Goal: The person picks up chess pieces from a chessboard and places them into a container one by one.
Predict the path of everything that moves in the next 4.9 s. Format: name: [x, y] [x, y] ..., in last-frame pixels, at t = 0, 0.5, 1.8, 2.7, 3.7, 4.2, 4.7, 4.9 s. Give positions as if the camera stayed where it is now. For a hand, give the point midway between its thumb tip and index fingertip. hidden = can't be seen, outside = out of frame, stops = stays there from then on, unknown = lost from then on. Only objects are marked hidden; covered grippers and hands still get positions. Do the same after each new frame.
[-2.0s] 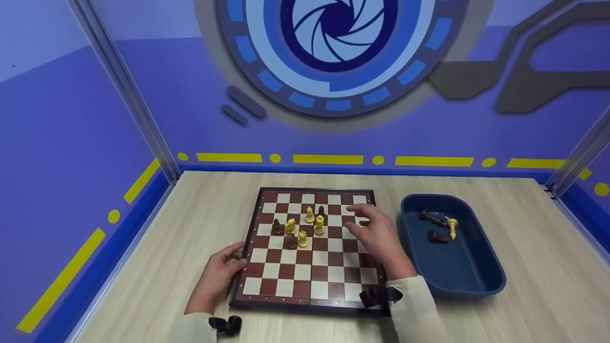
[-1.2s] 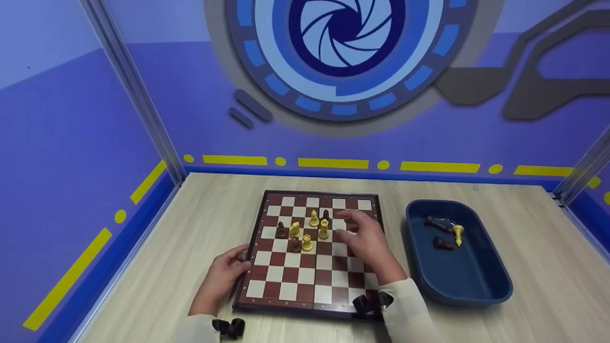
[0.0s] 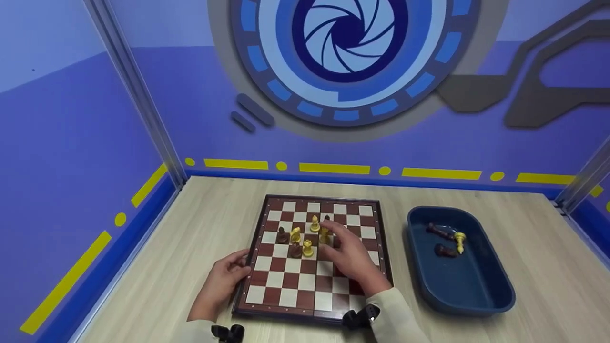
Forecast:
tall cream chess queen: [324, 235] [326, 237] [332, 233] [336, 231] [343, 229] [356, 226] [373, 222] [380, 221]
right hand: [324, 237] [329, 239] [332, 232] [334, 230] [344, 228] [356, 225] [373, 220] [378, 219]

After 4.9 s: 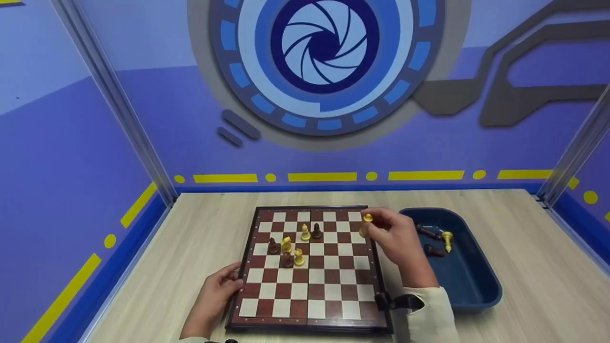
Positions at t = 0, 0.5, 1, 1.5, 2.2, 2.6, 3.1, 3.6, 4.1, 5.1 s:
tall cream chess queen: [366, 225] [378, 222] [390, 221] [401, 220] [404, 222] [410, 221] [417, 220] [425, 254] stops
right hand: [365, 223] [378, 219] [391, 217] [403, 217] [408, 217] [410, 216] [418, 215] [419, 214] [411, 214] [379, 217]

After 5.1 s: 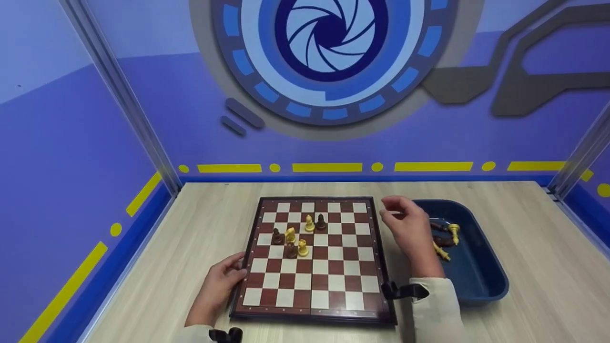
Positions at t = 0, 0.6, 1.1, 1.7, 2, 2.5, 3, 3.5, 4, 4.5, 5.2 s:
right hand: [385, 209] [365, 215] [354, 219] [344, 224] [339, 228] [328, 233] [319, 238] [309, 244] [303, 249] stops

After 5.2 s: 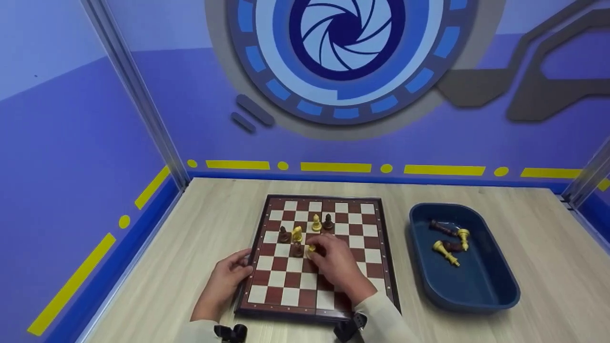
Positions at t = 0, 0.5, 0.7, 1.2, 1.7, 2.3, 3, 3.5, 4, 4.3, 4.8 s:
cream chess rook: [310, 251] [310, 249] [310, 249] [314, 245] [322, 241] [335, 235] [352, 228] [368, 222] [382, 219] [387, 219] [399, 217]
right hand: [310, 251] [311, 247] [312, 247] [315, 242] [322, 238] [335, 232] [352, 226] [369, 221] [383, 216] [390, 215] [401, 214]

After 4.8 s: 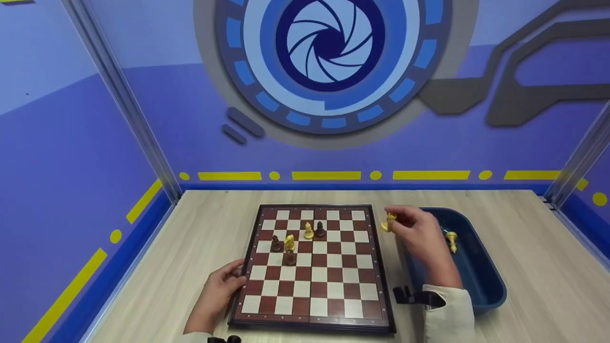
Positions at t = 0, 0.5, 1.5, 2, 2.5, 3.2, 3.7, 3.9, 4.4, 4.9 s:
cream chess rook: [388, 222] [396, 221] [409, 222] [412, 222] [415, 224] [413, 237] [411, 245] stops
right hand: [390, 219] [398, 219] [412, 218] [416, 219] [418, 219] [417, 218] [408, 218] [402, 218] [394, 218] [383, 219]

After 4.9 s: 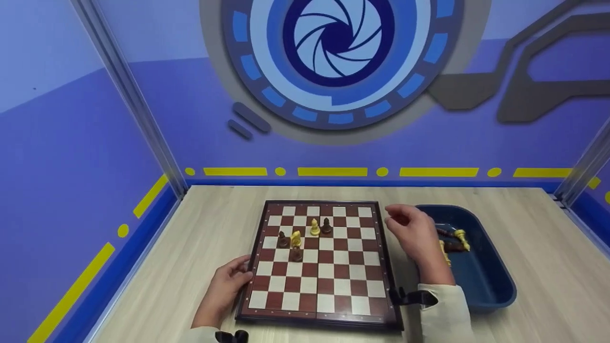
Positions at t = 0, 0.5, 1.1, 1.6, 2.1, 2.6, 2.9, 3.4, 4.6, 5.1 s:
right hand: [390, 216] [369, 222] [355, 217] [345, 221] [335, 223] [327, 224] [326, 223] [327, 223] [332, 225] [339, 218]

